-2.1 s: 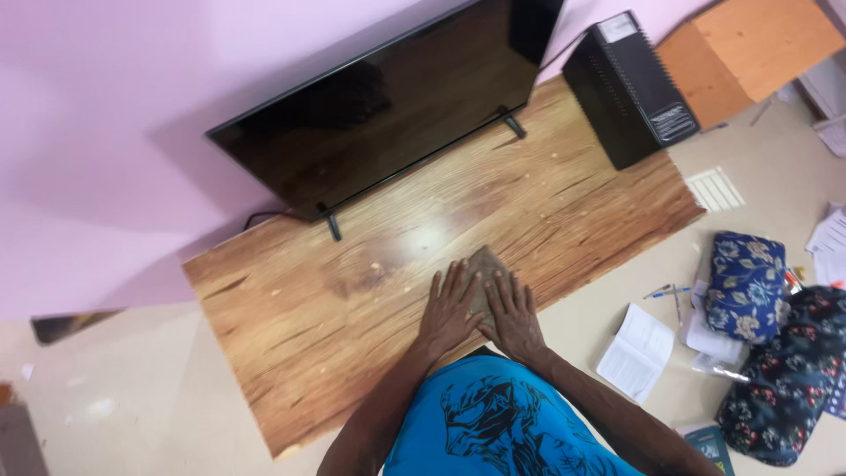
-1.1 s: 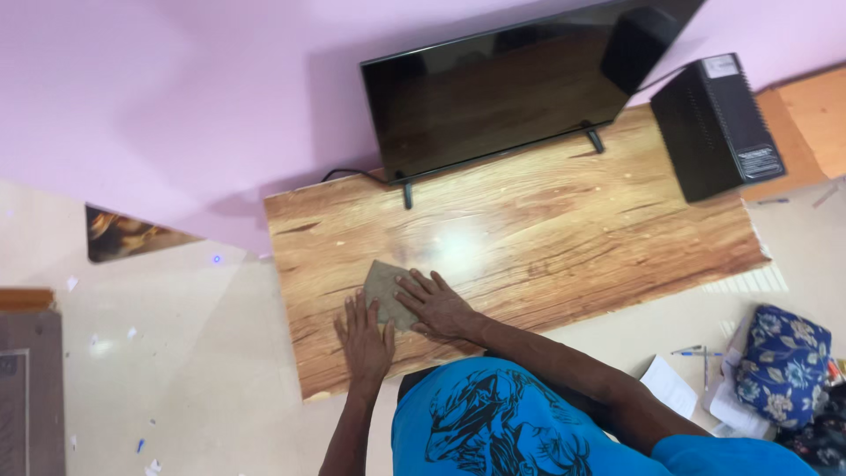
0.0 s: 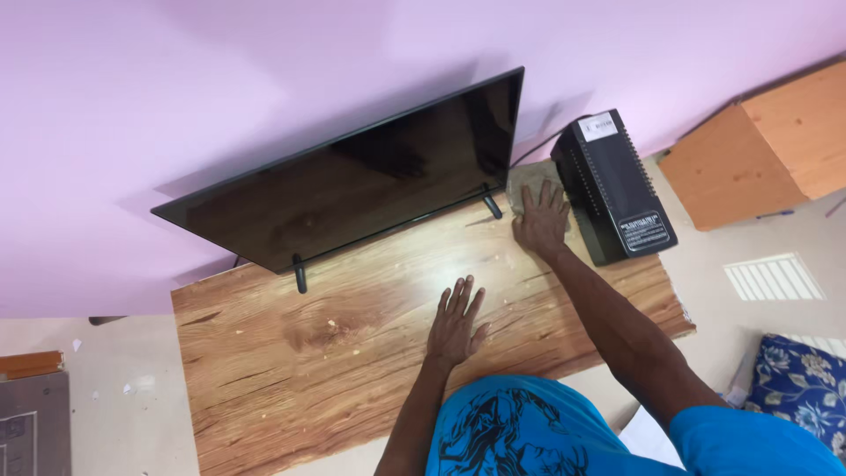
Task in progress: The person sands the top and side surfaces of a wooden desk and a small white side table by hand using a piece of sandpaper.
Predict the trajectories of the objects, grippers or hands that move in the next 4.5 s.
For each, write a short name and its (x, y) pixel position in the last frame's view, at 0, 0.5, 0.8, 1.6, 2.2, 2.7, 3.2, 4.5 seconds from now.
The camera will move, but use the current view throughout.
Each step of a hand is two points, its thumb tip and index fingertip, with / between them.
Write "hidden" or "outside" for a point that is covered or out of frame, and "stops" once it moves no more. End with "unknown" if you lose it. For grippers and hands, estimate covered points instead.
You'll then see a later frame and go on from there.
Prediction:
folded gray-brown sandpaper: (534, 189) (548, 245) (617, 308) (602, 312) (574, 303) (369, 383) (466, 338) (237, 306)
left hand: (487, 325)/(480, 288) (492, 322)/(486, 287) (492, 321)/(485, 287) (490, 319)/(486, 284) (431, 348)/(423, 316) (346, 387)/(336, 354) (270, 398)/(243, 380) (223, 413)/(228, 382)
right hand: (517, 219)/(526, 184) (532, 273)/(544, 245) (596, 331)/(617, 304) (587, 346)/(596, 313) (552, 316)/(582, 288) (367, 421)/(367, 381) (453, 353)/(474, 323) (233, 327)/(232, 289)

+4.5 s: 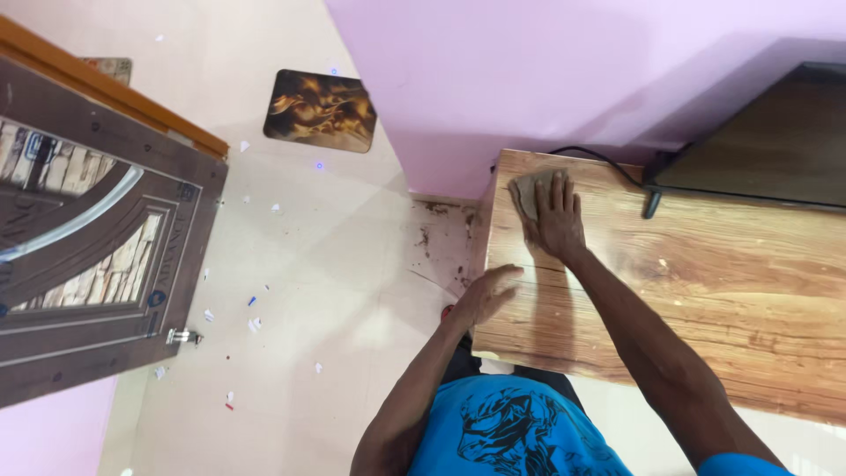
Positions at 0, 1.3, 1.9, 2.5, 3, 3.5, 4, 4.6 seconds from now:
folded gray-brown sandpaper: (537, 198) (503, 259) (511, 276) (514, 311) (527, 278) (529, 278) (542, 296) (603, 282)
left hand: (520, 299)/(521, 270) (500, 293)/(497, 252) (504, 293)/(513, 261) (498, 340)/(512, 305) (515, 312)/(525, 271) (519, 300)/(528, 267) (532, 327)/(537, 291) (593, 309)/(602, 274)
right hand: (521, 217)/(540, 179) (483, 298)/(500, 252) (500, 301)/(514, 265) (496, 349)/(514, 309) (513, 314)/(531, 271) (518, 311)/(532, 272) (529, 333)/(544, 289) (593, 320)/(608, 279)

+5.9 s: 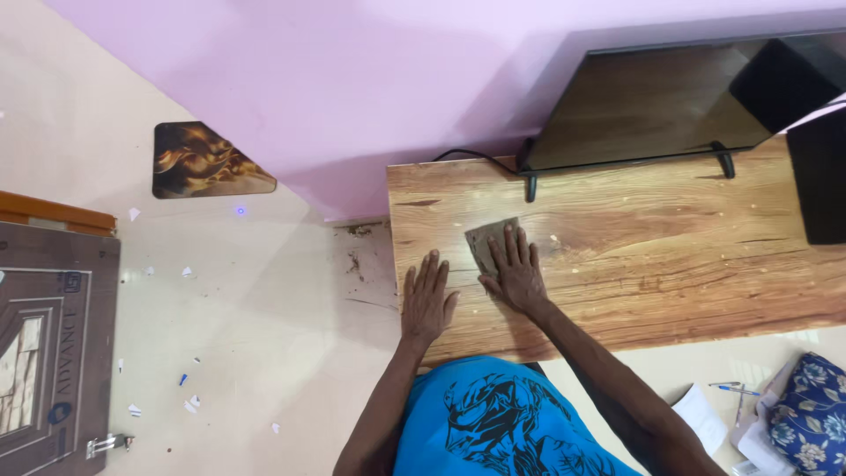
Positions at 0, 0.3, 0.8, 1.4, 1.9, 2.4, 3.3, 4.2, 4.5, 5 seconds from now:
folded gray-brown sandpaper: (494, 247) (459, 202) (417, 233) (437, 338) (569, 306) (648, 273) (638, 190) (662, 217) (741, 209) (750, 166)
left hand: (457, 294)/(445, 263) (452, 291)/(435, 261) (449, 291)/(415, 253) (423, 278)/(400, 255) (449, 289)/(429, 261) (538, 298)/(515, 269) (542, 301)/(518, 271) (539, 300)/(516, 269) (539, 296)/(515, 271) (620, 266)/(594, 241)
right hand: (479, 280)/(491, 239) (444, 230)/(458, 188) (416, 274)/(414, 227) (450, 372)/(430, 338) (565, 343)/(568, 306) (629, 294)/(650, 265) (617, 195)/(640, 171) (648, 240)/(661, 211) (723, 223)/(740, 203) (729, 184)/(743, 161)

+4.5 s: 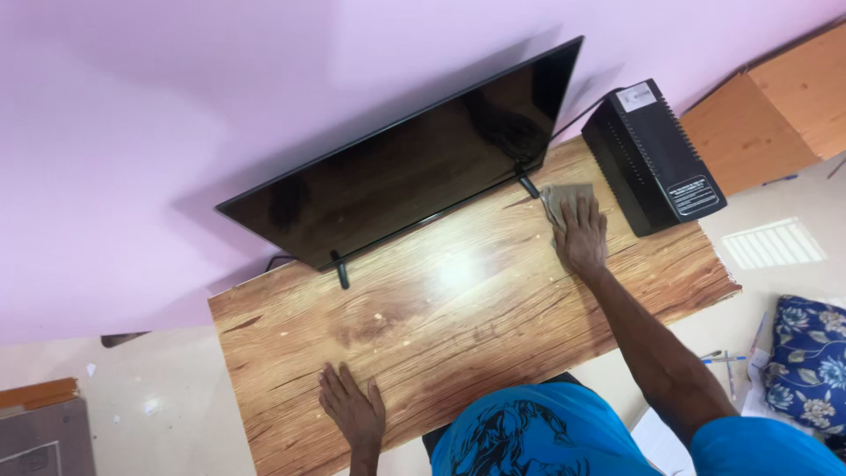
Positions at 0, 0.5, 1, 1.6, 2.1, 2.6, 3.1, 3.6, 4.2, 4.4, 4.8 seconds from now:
folded gray-brown sandpaper: (567, 209) (564, 162) (569, 274) (522, 324) (595, 306) (667, 265) (673, 256) (699, 246) (686, 168) (667, 154) (636, 131)
left hand: (374, 379)/(342, 363) (443, 321)/(407, 306) (443, 320)/(407, 306) (470, 342)/(437, 317) (487, 363)/(459, 335) (491, 353)/(462, 330) (600, 314)/(562, 297) (663, 290)/(627, 264) (662, 283)/(627, 253) (665, 280)/(631, 251) (672, 274)/(639, 247)
right hand: (555, 229)/(564, 203) (551, 187)/(557, 159) (574, 307)/(569, 272) (527, 354)/(525, 322) (590, 335)/(595, 304) (660, 291)/(668, 261) (679, 292)/(676, 259) (713, 276)/(704, 247) (705, 183)/(706, 159) (675, 179)/(662, 147) (653, 154)/(634, 133)

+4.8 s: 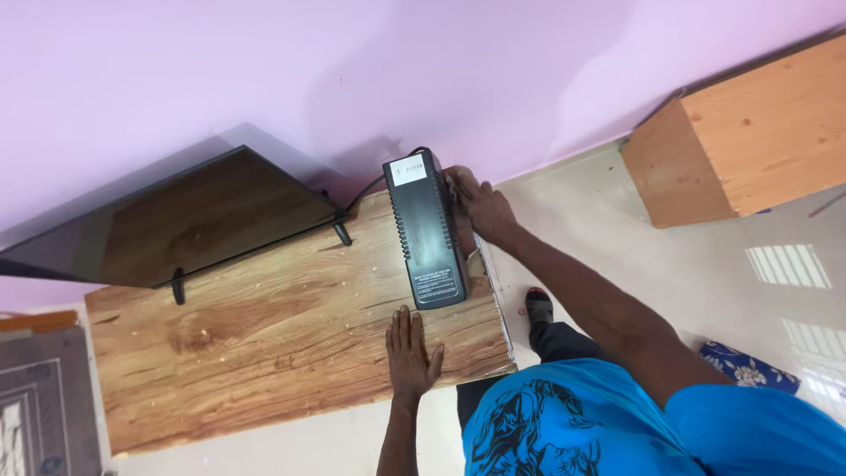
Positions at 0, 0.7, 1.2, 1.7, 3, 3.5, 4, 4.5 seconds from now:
folded gray-brown sandpaper: (460, 185) (487, 275) (464, 309) (410, 322) (401, 346) (335, 368) (341, 342) (243, 317)
left hand: (441, 344)/(414, 313) (433, 336)/(408, 307) (424, 336)/(400, 306) (358, 361)/(339, 340) (396, 401)/(368, 375) (273, 430)/(245, 410) (259, 440)/(223, 416) (194, 402)/(172, 383)
right hand: (473, 211)/(459, 186) (513, 308)/(486, 287) (480, 343)/(460, 322) (425, 349)/(407, 329) (412, 374)/(393, 355) (344, 393)/(330, 372) (333, 366)/(335, 338) (245, 344)/(238, 316)

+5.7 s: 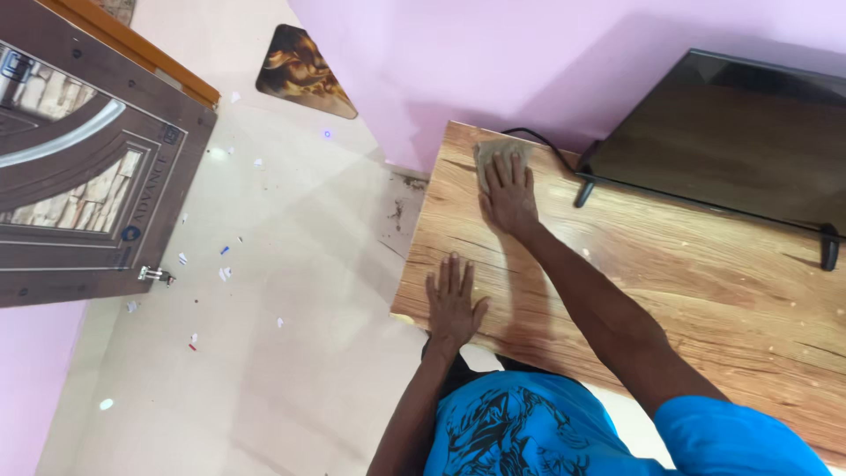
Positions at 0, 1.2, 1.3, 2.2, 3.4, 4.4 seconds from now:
folded gray-brown sandpaper: (500, 163) (425, 309) (455, 312) (460, 316) (621, 390) outside
left hand: (488, 302)/(469, 264) (410, 297)/(397, 266) (410, 297)/(396, 265) (416, 295)/(403, 264) (572, 398)/(582, 354) (698, 416)/(710, 372)
right hand: (483, 198)/(489, 166) (420, 349)/(415, 320) (448, 354)/(446, 321) (455, 361)/(451, 322) (585, 408)/(609, 387) (809, 475)/outside

